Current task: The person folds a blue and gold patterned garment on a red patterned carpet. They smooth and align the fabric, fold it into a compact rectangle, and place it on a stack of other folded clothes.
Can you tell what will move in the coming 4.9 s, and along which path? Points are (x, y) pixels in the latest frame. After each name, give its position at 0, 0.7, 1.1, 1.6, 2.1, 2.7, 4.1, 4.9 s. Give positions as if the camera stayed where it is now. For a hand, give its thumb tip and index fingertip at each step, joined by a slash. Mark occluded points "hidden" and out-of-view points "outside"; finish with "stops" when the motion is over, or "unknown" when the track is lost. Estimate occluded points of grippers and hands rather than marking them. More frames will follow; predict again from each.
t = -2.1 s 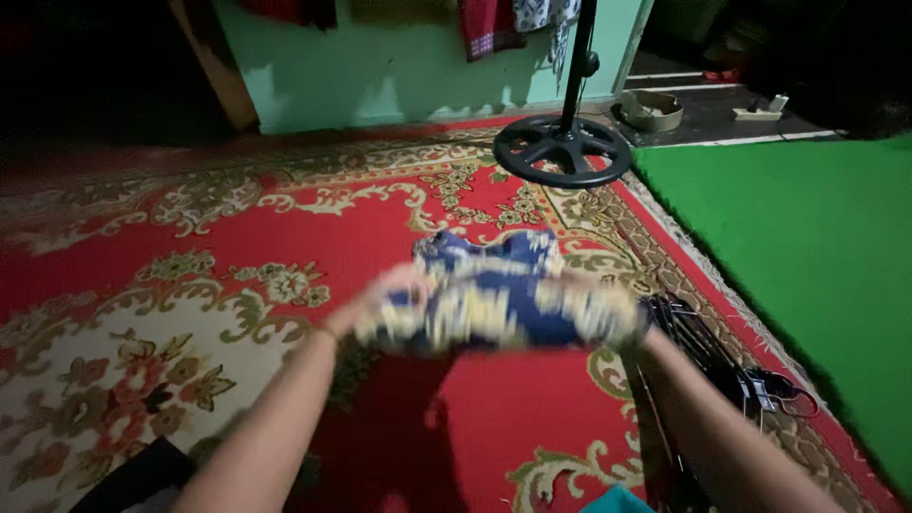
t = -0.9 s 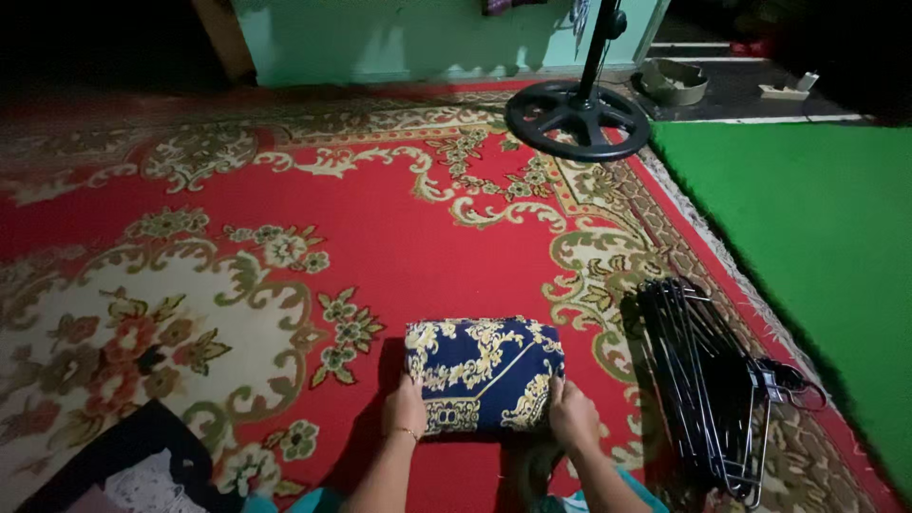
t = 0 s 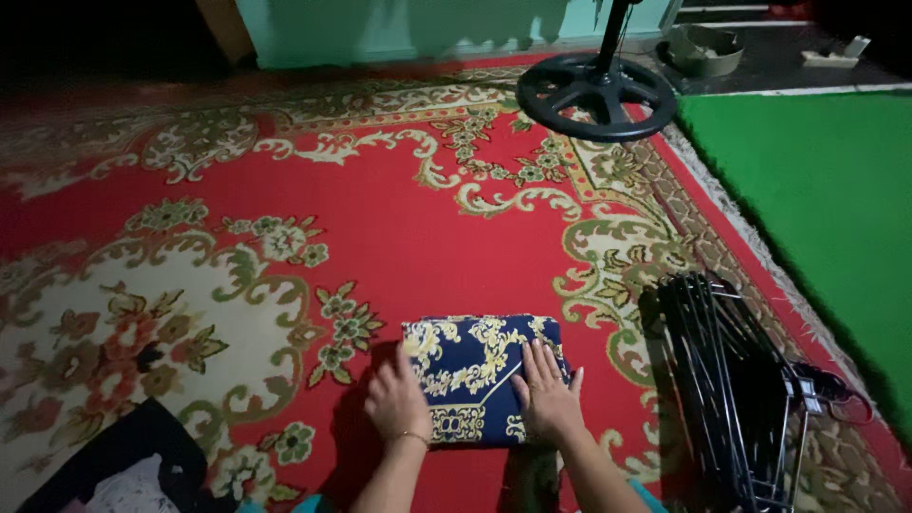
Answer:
blue and gold patterned garment: (482, 379) (489, 379) (495, 376) (492, 381) (487, 384) (489, 379) (487, 378) (496, 367)
left hand: (411, 375)/(403, 356) (469, 361)/(462, 333) (473, 369)/(464, 338) (471, 366)/(463, 337) (418, 358)/(399, 339) (490, 346)/(484, 321) (448, 375)/(431, 344) (414, 349)/(425, 346)
right hand: (517, 379)/(530, 345) (522, 379)/(534, 344) (450, 384)/(458, 348) (504, 359)/(541, 334) (531, 388)/(564, 366) (531, 387)/(564, 361) (496, 351)/(532, 325) (463, 371)/(467, 355)

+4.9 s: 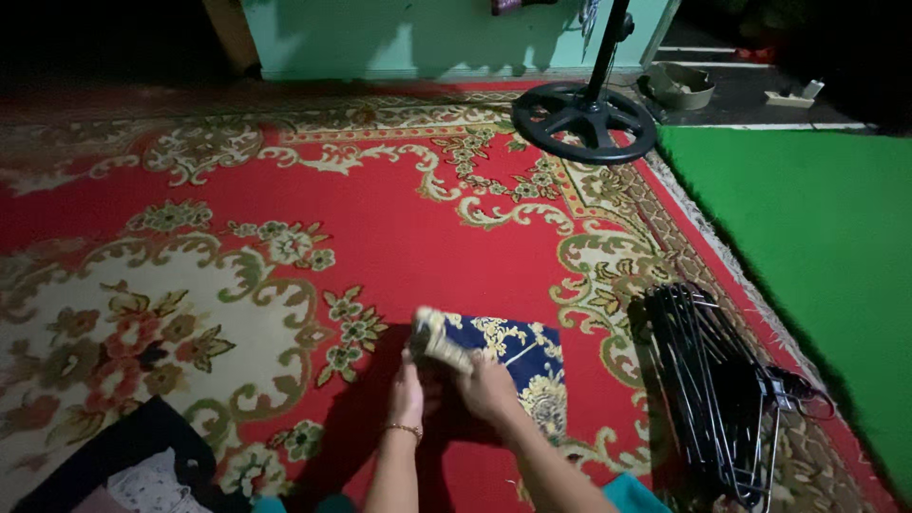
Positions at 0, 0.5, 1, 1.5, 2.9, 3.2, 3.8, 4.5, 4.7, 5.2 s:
blue and gold patterned garment: (492, 368) (508, 373) (509, 373) (502, 376) (503, 373) (496, 366) (501, 380) (506, 360) (511, 369) (493, 370)
left hand: (414, 351)/(422, 349) (491, 378)/(474, 343) (463, 397)/(453, 360) (466, 394)/(452, 363) (440, 398)/(432, 407) (438, 396)/(462, 420) (434, 400)/(407, 379) (490, 346)/(476, 324) (484, 353)/(462, 329) (454, 389)/(415, 375)
right hand: (463, 370)/(465, 356) (556, 378)/(538, 370) (475, 409)/(473, 374) (491, 343)/(508, 314) (468, 462)/(451, 398) (466, 358)/(466, 349) (590, 392)/(608, 383) (497, 339)/(504, 311) (518, 337)/(540, 313) (541, 387)/(571, 377)

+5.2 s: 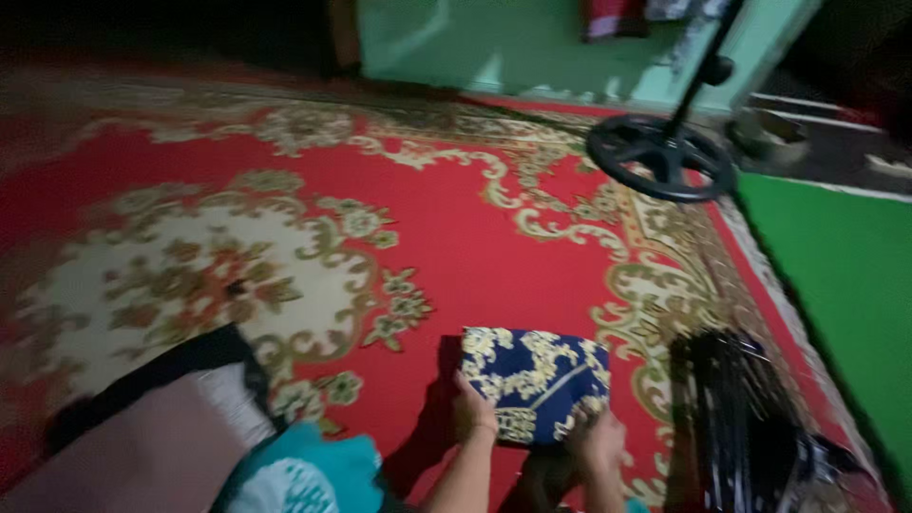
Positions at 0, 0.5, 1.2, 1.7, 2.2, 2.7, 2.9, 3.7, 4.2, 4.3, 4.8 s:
blue and gold patterned garment: (534, 385) (506, 411) (425, 385) (439, 378) (439, 369) (444, 386) (423, 409) stops
folded dusty pink cloth: (140, 456) (140, 456) (140, 456) (140, 456) (140, 456) (140, 456) (140, 456) (191, 449) (390, 289) (416, 280) (450, 377)
left hand: (492, 396)/(458, 372) (474, 375)/(455, 352) (378, 361)/(366, 335) (446, 377)/(435, 355) (424, 358)/(400, 335) (401, 382)/(375, 354) (348, 368)/(322, 338) (289, 386)/(322, 394) (360, 282)/(358, 276) (376, 281)/(373, 275) (410, 370)/(376, 369)
right hand: (578, 418)/(612, 418) (562, 397)/(571, 401) (493, 388)/(502, 385) (455, 395)/(461, 363) (470, 351)/(498, 331) (486, 408)/(515, 387) (413, 380)/(426, 355) (325, 337)/(317, 347) (472, 278)/(472, 269) (499, 294)/(492, 276) (509, 386)/(540, 388)

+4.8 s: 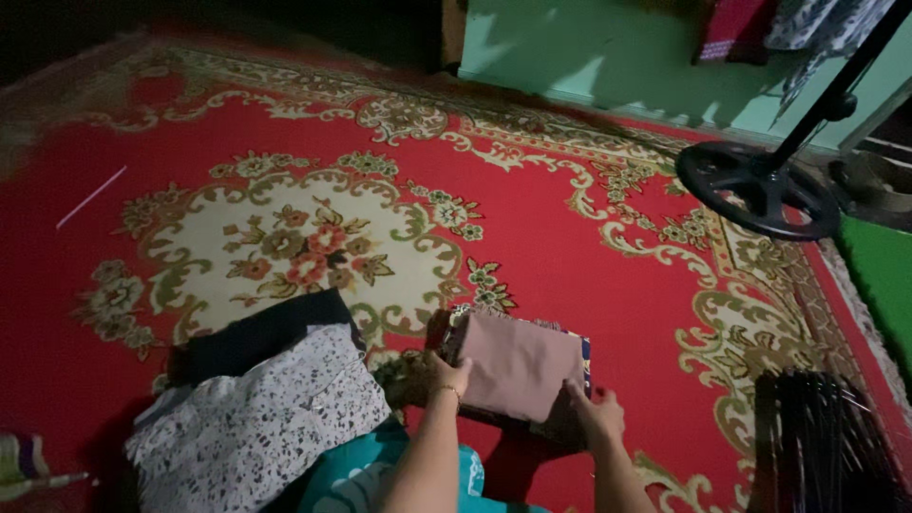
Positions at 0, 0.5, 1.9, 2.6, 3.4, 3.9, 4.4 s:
blue and gold patterned garment: (516, 379) (505, 389) (218, 475) (249, 479) stops
folded dusty pink cloth: (517, 368) (519, 359) (243, 413) (238, 429) stops
left hand: (472, 359)/(438, 354) (468, 346)/(461, 347) (207, 455)/(201, 432) (278, 364)/(240, 332) (276, 399)/(244, 373) (416, 411)/(391, 369) (489, 461)/(465, 421)
right hand: (567, 386)/(596, 394) (566, 380)/(565, 384) (357, 356)/(356, 346) (305, 356)/(310, 308) (448, 330)/(446, 291) unknown

